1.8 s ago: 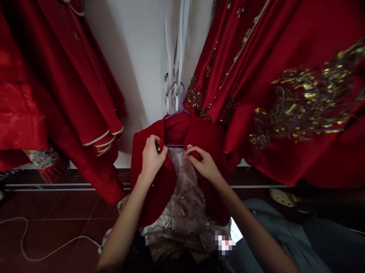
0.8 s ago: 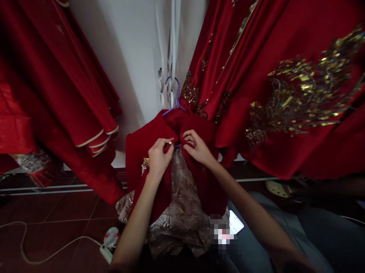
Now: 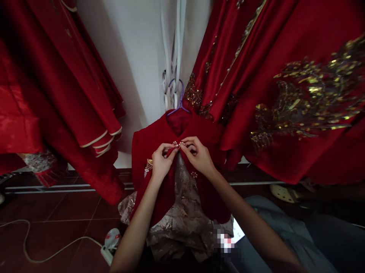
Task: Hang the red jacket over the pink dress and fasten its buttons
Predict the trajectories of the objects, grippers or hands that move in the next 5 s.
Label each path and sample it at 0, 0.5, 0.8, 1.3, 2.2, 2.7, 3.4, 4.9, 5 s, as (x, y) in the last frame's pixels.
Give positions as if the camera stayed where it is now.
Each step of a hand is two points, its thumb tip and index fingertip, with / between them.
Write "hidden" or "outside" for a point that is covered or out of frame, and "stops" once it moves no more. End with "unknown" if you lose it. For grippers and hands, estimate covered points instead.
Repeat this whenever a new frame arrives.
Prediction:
left hand: (177, 149)/(175, 147) (176, 151)/(175, 147) (177, 151)/(177, 149) (179, 152)/(180, 151) (175, 152)/(174, 147) (162, 158)/(174, 163) (164, 170)/(167, 169) (156, 163)/(154, 159) (156, 163)/(154, 159)
right hand: (183, 147)/(183, 142) (182, 146)/(181, 144) (183, 147)/(181, 145) (182, 149)/(182, 144) (191, 185)/(189, 163) (172, 189)/(172, 171) (168, 175)/(172, 168) (160, 160)/(160, 159) (160, 160)/(160, 159)

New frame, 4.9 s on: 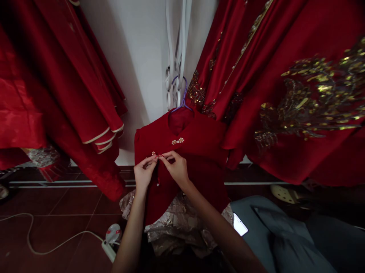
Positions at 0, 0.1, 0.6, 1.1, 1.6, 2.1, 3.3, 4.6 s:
left hand: (158, 161)/(156, 156) (158, 161)/(156, 157) (158, 161)/(156, 157) (163, 187)/(161, 180) (167, 183)/(165, 181) (167, 183)/(166, 179) (167, 185)/(167, 180) (168, 184)/(166, 184)
right hand: (162, 158)/(162, 157) (162, 158)/(162, 157) (164, 157)/(162, 156) (180, 184)/(181, 178) (173, 183)/(176, 182) (172, 178)/(174, 179) (172, 179)/(172, 179) (173, 182)/(170, 180)

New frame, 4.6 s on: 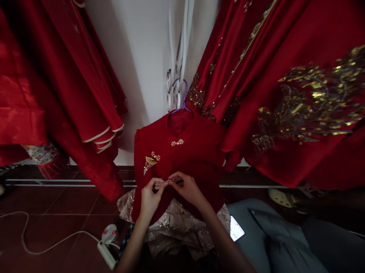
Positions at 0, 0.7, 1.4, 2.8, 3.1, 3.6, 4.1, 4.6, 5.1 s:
red jacket with flower clasps: (179, 165) (178, 166) (180, 169) (174, 144) (139, 172) (139, 178) stops
pink brocade sleeveless dress: (179, 227) (179, 227) (179, 227) (179, 227) (189, 190) (188, 192) (187, 194) (189, 199) (189, 199)
left hand: (166, 184)/(164, 184) (158, 158)/(159, 156) (182, 147)/(181, 145) (137, 131)/(138, 131) (144, 157)/(143, 155) (155, 130)/(155, 132) (139, 139)/(140, 144) (180, 150)/(179, 153) (181, 157)/(181, 159)
right hand: (171, 183)/(169, 180) (175, 190)/(171, 187) (190, 201)/(185, 196) (213, 133)/(219, 138) (218, 127)/(218, 131) (218, 126)/(215, 126) (233, 134)/(233, 136) (223, 145)/(220, 143) (243, 138)/(241, 137)

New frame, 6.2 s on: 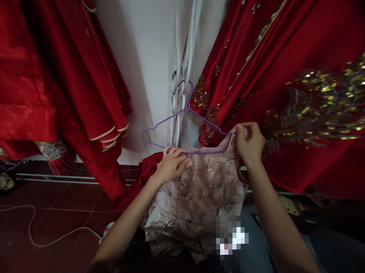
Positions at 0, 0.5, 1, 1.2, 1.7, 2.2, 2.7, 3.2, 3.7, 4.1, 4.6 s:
red jacket with flower clasps: (144, 170) (144, 170) (144, 170) (144, 170) (139, 184) (132, 179) (155, 163) (154, 155) (158, 151) (163, 146) (185, 153)
pink brocade sleeveless dress: (196, 198) (195, 195) (194, 196) (193, 197) (193, 196) (193, 197) (196, 197) (176, 213) stops
left hand: (189, 161)/(188, 164) (157, 140)/(160, 144) (141, 139)/(145, 143) (150, 132)/(153, 136) (150, 158)/(148, 156) (140, 147)/(140, 148) (181, 112)/(179, 116) (171, 125)/(165, 129) (172, 127)/(168, 131) (169, 127)/(166, 130) (176, 132)/(173, 132)
right hand: (239, 128)/(239, 128) (226, 119)/(226, 121) (227, 118)/(227, 120) (221, 122)/(221, 124) (220, 123)/(222, 124) (220, 123)/(221, 124) (217, 125)/(221, 129) (189, 134)/(191, 133) (226, 121)/(221, 116) (248, 138)/(247, 133) (201, 127)/(202, 132)

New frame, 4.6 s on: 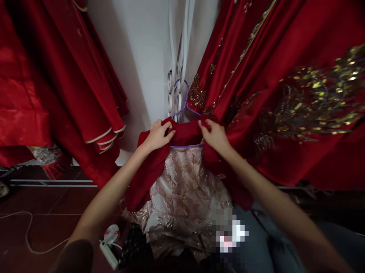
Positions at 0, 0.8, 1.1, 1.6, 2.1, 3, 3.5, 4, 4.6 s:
red jacket with flower clasps: (182, 152) (182, 163) (183, 165) (183, 165) (183, 164) (182, 161) (181, 165) stops
left hand: (173, 132)/(170, 132) (181, 151)/(181, 144) (178, 154)/(178, 145) (180, 155)/(182, 152) (181, 154)/(182, 153) (145, 174)/(142, 175) (182, 193)/(177, 197) (174, 175)/(175, 170) (160, 164)/(158, 158)
right hand: (198, 125)/(199, 131) (184, 149)/(186, 146) (187, 151)/(187, 147) (186, 152)/(184, 146) (186, 153)/(185, 142) (175, 178)/(178, 166) (192, 164)/(195, 164) (169, 171)/(166, 162) (165, 162)/(163, 156)

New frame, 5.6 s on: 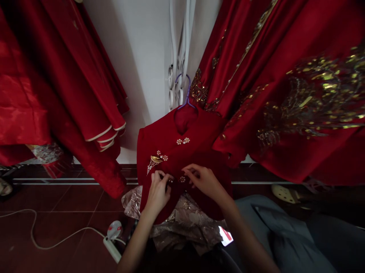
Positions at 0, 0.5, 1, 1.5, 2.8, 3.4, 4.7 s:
left hand: (166, 187)/(173, 180) (169, 182)/(173, 182) (171, 184)/(173, 179) (171, 183)/(174, 179) (176, 183)/(173, 182) (172, 171)/(173, 175) (189, 145)/(185, 143)
right hand: (186, 172)/(183, 173) (181, 184)/(184, 181) (176, 181)/(178, 180) (178, 179)/(177, 179) (179, 180)/(176, 177) (184, 182)/(180, 180) (199, 195)/(192, 193)

